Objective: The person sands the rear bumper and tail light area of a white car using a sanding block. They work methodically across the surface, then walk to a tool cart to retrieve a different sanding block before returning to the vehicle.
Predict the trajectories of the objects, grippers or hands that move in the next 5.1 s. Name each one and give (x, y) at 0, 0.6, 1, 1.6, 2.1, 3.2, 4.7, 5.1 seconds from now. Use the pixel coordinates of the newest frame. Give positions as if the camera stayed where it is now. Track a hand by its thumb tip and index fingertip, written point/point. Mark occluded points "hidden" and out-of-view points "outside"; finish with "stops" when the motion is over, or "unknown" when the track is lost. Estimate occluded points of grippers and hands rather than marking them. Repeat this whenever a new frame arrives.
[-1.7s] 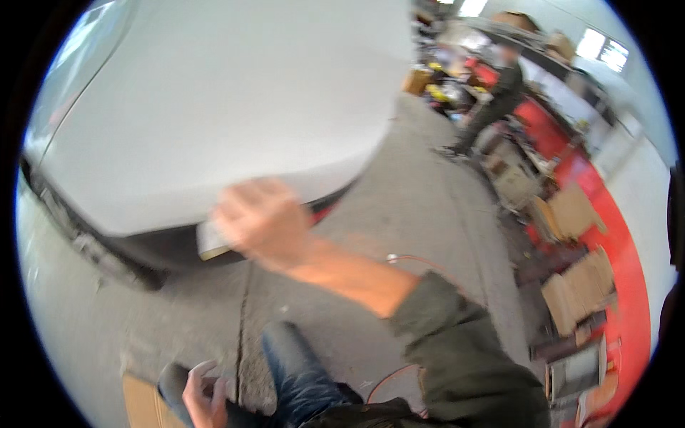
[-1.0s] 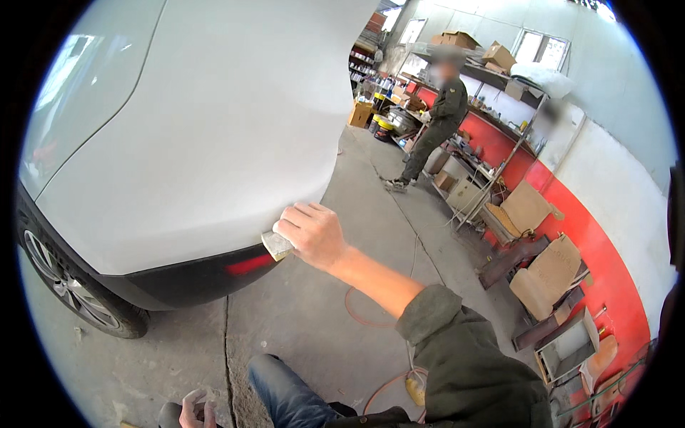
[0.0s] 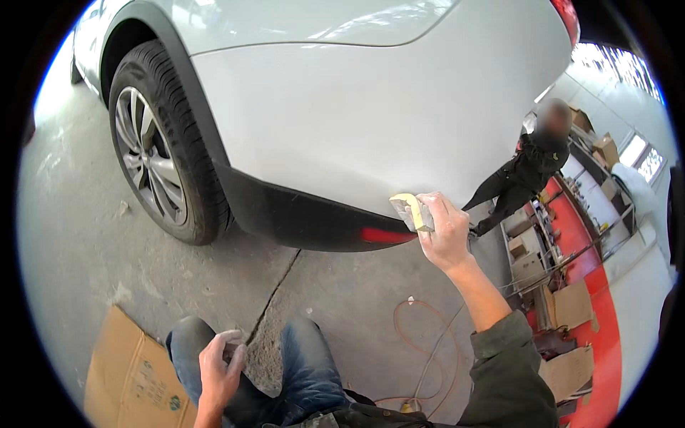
yellow and gray sanding block: (413, 212) (383, 213) (366, 205) (330, 188) (269, 157) (332, 202) (285, 166) (259, 142)
left hand: (241, 348)/(236, 338) (235, 345)/(231, 335) (235, 345)/(230, 334) (237, 351)/(231, 340) (232, 350)/(225, 339) (232, 345)/(227, 336) (232, 350)/(226, 342) (226, 344)/(221, 336)
right hand: (406, 218)/(415, 205) (379, 205)/(384, 200) (360, 201)/(370, 198) (318, 182)/(329, 179) (267, 156)/(277, 158) (338, 195)/(337, 196) (290, 159)/(291, 159) (265, 133)/(264, 129)

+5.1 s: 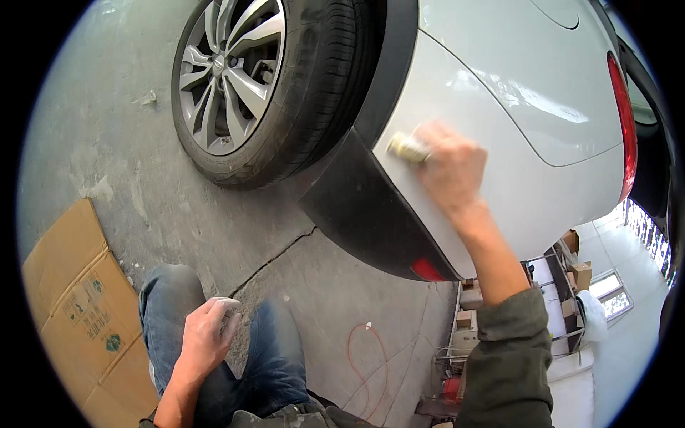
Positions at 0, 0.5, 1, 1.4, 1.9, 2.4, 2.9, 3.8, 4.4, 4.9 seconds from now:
yellow and gray sanding block: (409, 150) (510, 243) (423, 171) (440, 197) (478, 263) (464, 241) (429, 162) (491, 196) (467, 146) (489, 160)
left hand: (235, 315)/(234, 305) (234, 306)/(234, 298) (236, 323)/(235, 312) (238, 321)/(236, 312) (238, 332)/(236, 319) (220, 306)/(217, 294) (238, 312)/(234, 302) (235, 314)/(232, 303) (234, 311)/(226, 302) (229, 309)/(225, 300)
right hand: (417, 145)/(426, 145) (493, 238)/(502, 229) (418, 202)/(401, 185) (429, 223)/(416, 207) (461, 274)/(454, 266) (447, 253)/(442, 236) (422, 185)/(414, 156) (473, 195)/(479, 165) (436, 172)/(464, 116) (457, 185)/(485, 136)

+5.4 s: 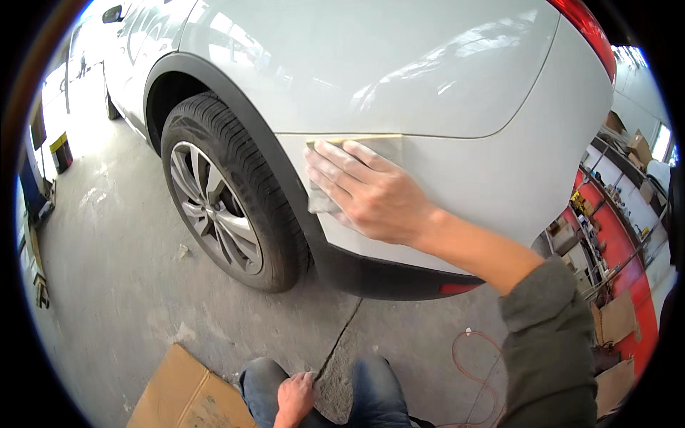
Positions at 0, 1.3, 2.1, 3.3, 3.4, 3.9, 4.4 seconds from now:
yellow and gray sanding block: (353, 174) (394, 222) (468, 185) (511, 195) (561, 105) (487, 250) (347, 239)
left hand: (317, 385)/(310, 380) (314, 386)/(310, 376) (311, 384)/(308, 377) (297, 371)/(294, 365) (297, 373)/(293, 367) (296, 372)/(290, 361) (342, 326)/(335, 313)
right hand: (343, 210)/(317, 168) (392, 247)/(370, 217) (440, 209)/(430, 167) (491, 197)/(499, 164) (528, 119)/(550, 83) (476, 262)/(473, 244) (358, 261)/(351, 241)

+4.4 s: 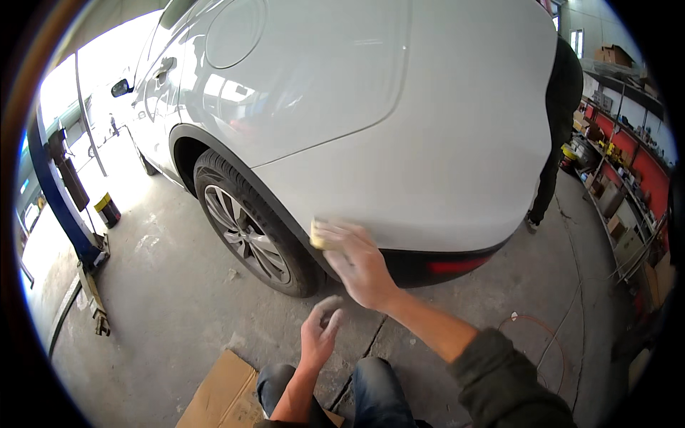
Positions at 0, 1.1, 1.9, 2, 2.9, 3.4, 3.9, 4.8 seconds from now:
yellow and gray sanding block: (324, 234) (338, 229) (284, 172) (281, 168) (320, 224) (325, 219) (318, 213) (334, 239)
left hand: (344, 311)/(340, 301) (368, 312)/(369, 303) (362, 304)/(365, 298) (362, 304)/(364, 299) (357, 306)/(359, 301) (359, 311)/(360, 306) (366, 322)/(367, 315) (358, 318)/(360, 311)
right hand: (335, 251)/(330, 236) (332, 226)/(336, 227) (282, 173)/(282, 171) (280, 171)/(280, 169) (316, 218)/(319, 220) (324, 221)/(326, 226) (315, 210)/(318, 213) (330, 234)/(335, 235)

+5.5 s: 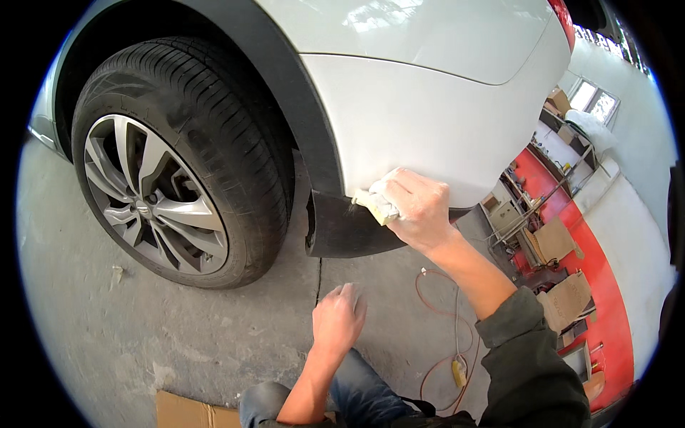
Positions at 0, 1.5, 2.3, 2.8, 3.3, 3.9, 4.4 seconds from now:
yellow and gray sanding block: (377, 203) (368, 117) (354, 104) (394, 108) (426, 111) (414, 147) (375, 107)
left hand: (362, 297)/(356, 290) (360, 304)/(352, 299) (364, 305)/(355, 296) (351, 304)/(344, 296) (350, 306)/(341, 299) (359, 306)/(351, 301) (363, 305)/(354, 298)
right hand: (387, 197)/(387, 189) (349, 143)/(332, 101) (333, 136)/(310, 86) (390, 133)/(368, 93) (403, 142)/(391, 100) (391, 174)/(374, 135) (357, 143)/(332, 95)

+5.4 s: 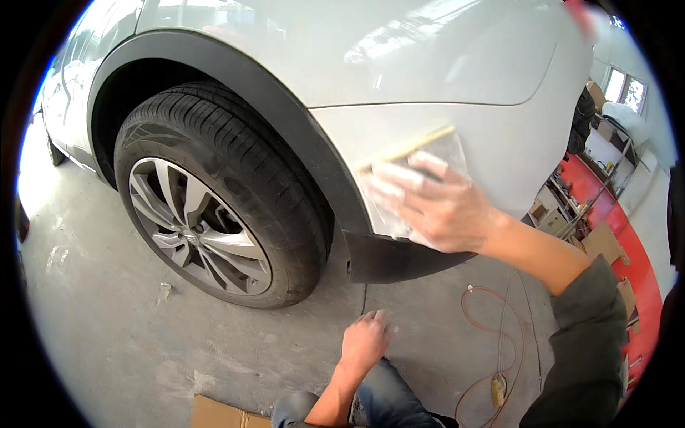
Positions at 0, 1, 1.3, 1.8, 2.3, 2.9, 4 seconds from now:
yellow and gray sanding block: (415, 182) (379, 214) (493, 221) (530, 183) (498, 154) (466, 148) (378, 144)
left hand: (394, 327)/(385, 319) (386, 333)/(377, 325) (387, 333)/(379, 324) (380, 342)/(374, 333) (375, 343)/(369, 335) (379, 339)/(373, 333) (387, 332)/(378, 327)
right hand: (403, 205)/(369, 183) (373, 240)/(345, 219) (463, 238)/(462, 213) (499, 190)/(508, 164) (470, 172)/(467, 140) (436, 177)/(432, 132) (355, 181)/(333, 136)

